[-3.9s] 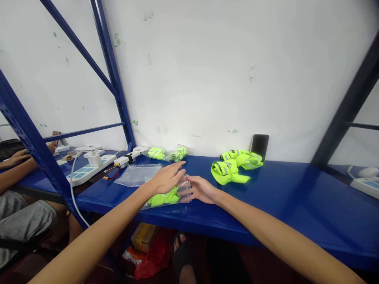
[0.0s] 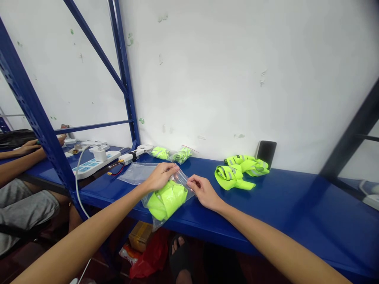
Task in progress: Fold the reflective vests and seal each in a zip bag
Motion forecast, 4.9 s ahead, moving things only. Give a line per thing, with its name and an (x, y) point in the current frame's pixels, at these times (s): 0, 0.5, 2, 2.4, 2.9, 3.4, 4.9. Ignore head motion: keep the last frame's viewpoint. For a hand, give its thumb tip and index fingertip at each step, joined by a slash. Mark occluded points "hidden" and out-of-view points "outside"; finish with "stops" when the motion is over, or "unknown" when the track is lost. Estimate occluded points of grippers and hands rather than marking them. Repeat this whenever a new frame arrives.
neon yellow reflective vest: (167, 200) (164, 196) (168, 200) (172, 202) (171, 143) (172, 148) (172, 148)
clear zip bag: (169, 197) (166, 194) (169, 197) (172, 199) (174, 142) (174, 148) (174, 148)
neon yellow reflective vest: (231, 177) (231, 177) (231, 177) (231, 177) (231, 177) (223, 176) (188, 208)
left hand: (180, 167)/(177, 178) (173, 164)/(173, 172) (179, 167)/(177, 177) (181, 167)/(181, 179) (138, 151)/(145, 153) (159, 176)/(163, 172) (183, 176)/(185, 180)
right hand: (188, 182)/(188, 186) (188, 183)/(189, 187) (189, 182)/(190, 187) (189, 181)/(190, 187) (190, 142)/(189, 145) (217, 172)/(215, 168) (199, 172)/(191, 179)

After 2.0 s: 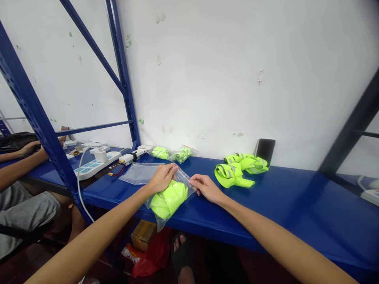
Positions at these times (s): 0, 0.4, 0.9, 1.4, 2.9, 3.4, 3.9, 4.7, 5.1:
neon yellow reflective vest: (169, 199) (173, 201) (171, 143) (172, 147) stops
clear zip bag: (170, 196) (173, 197) (174, 142) (174, 148) stops
neon yellow reflective vest: (230, 175) (230, 175) (230, 175) (222, 174) (189, 205) (187, 204) (197, 207) (201, 211) (198, 213)
left hand: (179, 166)/(177, 177) (181, 166)/(182, 178) (139, 151)/(145, 154) (160, 175)/(164, 172) (183, 175)/(185, 179) (176, 168)/(183, 172) (184, 181)/(188, 168) (197, 184)/(192, 167) (194, 179)/(196, 170)
right hand: (189, 181)/(191, 186) (189, 180)/(190, 186) (190, 142)/(188, 145) (217, 171)/(215, 167) (199, 171)/(192, 178) (198, 175)/(196, 169) (196, 180)/(195, 169) (200, 171)/(193, 180) (198, 177)/(194, 174)

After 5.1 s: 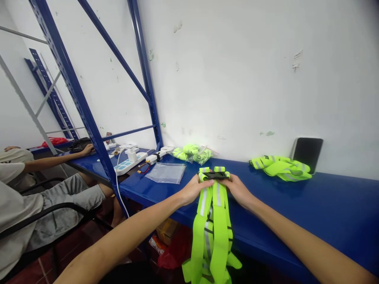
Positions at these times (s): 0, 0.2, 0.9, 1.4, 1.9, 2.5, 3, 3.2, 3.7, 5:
neon yellow reflective vest: (212, 217) (212, 217) (214, 218) (211, 219) (212, 216) (208, 213) (212, 211) (212, 213) (207, 201) (208, 197)
left hand: (212, 182)/(214, 172) (204, 189)/(213, 170) (218, 184)/(220, 181) (207, 181)/(206, 173) (205, 177)/(206, 168) (205, 177)/(209, 168) (202, 170)/(215, 173) (200, 167)/(217, 176) (205, 178)/(201, 168) (210, 185)/(209, 173)
right hand: (216, 179)/(212, 176) (216, 181)/(214, 178) (219, 178)/(224, 159) (217, 178)/(212, 172) (216, 182)/(214, 169) (220, 176)/(216, 171) (218, 180)/(218, 167) (219, 180)/(217, 169) (217, 177)/(219, 164) (216, 184)/(211, 176)

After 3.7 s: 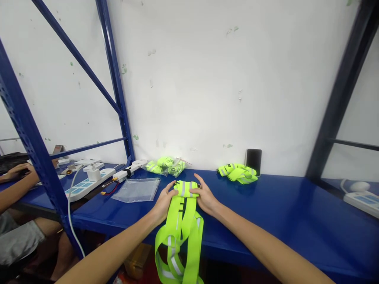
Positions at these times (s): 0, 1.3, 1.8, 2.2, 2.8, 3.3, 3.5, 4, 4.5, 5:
neon yellow reflective vest: (182, 217) (183, 213) (185, 213) (185, 212) (189, 199) (187, 199) (189, 201) (187, 203) (187, 201) (187, 199)
left hand: (180, 193)/(176, 183) (184, 200)/(184, 188) (184, 200)/(183, 191) (177, 203)/(183, 186) (181, 191)/(187, 194) (181, 189)/(180, 192) (185, 194)/(187, 195) (186, 199)/(187, 199) (185, 200)/(182, 184) (186, 199)/(186, 189)
right hand: (190, 192)/(192, 178) (189, 199)/(185, 191) (192, 191)/(184, 193) (191, 196)/(187, 190) (195, 189)/(193, 182) (200, 184)/(195, 184) (200, 184)/(194, 186) (190, 194)/(187, 184) (190, 200)/(192, 180) (191, 195)/(191, 182)

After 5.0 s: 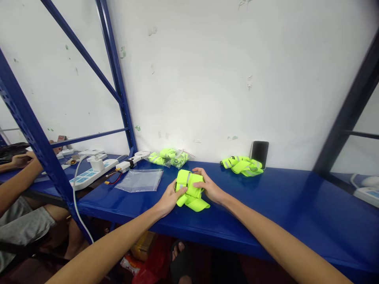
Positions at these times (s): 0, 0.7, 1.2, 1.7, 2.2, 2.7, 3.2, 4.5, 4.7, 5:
neon yellow reflective vest: (190, 189) (189, 185) (188, 186) (186, 184) (191, 182) (188, 183) (192, 182) (196, 178) stops
clear zip bag: (140, 180) (140, 180) (140, 180) (140, 180) (140, 180) (140, 180) (140, 180) (164, 190) (162, 193) (163, 193)
left hand: (188, 188)/(189, 179) (187, 190)/(187, 178) (189, 187)/(188, 181) (186, 183)/(186, 180) (188, 184)/(189, 181) (186, 183)/(183, 180) (188, 189)/(187, 184) (177, 208)/(182, 187) (176, 211)/(181, 189) (178, 213)/(186, 187)
right hand: (193, 185)/(194, 172) (192, 189)/(190, 176) (194, 184)/(191, 172) (188, 197)/(189, 177) (198, 181)/(198, 177) (190, 182)/(187, 171) (192, 178)/(192, 170) (199, 175)/(198, 170) (200, 174)/(199, 170) (200, 172)/(201, 170)

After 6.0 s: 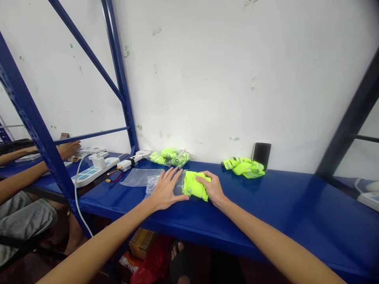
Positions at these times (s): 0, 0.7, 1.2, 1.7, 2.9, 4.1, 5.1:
neon yellow reflective vest: (195, 185) (194, 186) (193, 188) (189, 192) (168, 194) (166, 196) (156, 205)
clear zip bag: (164, 186) (161, 194) (163, 201) (162, 198) (164, 193) (169, 194) (163, 201)
left hand: (187, 198)/(184, 170) (191, 203)/(186, 170) (190, 204)/(185, 180) (192, 208)/(186, 185) (189, 212)/(187, 190) (190, 179)/(184, 183) (181, 176)/(177, 183)
right hand: (197, 177)/(198, 177) (196, 180)/(195, 178) (194, 186)/(192, 180) (190, 188)/(187, 182) (187, 193)/(180, 193) (188, 187)/(191, 189) (185, 188)/(184, 189)

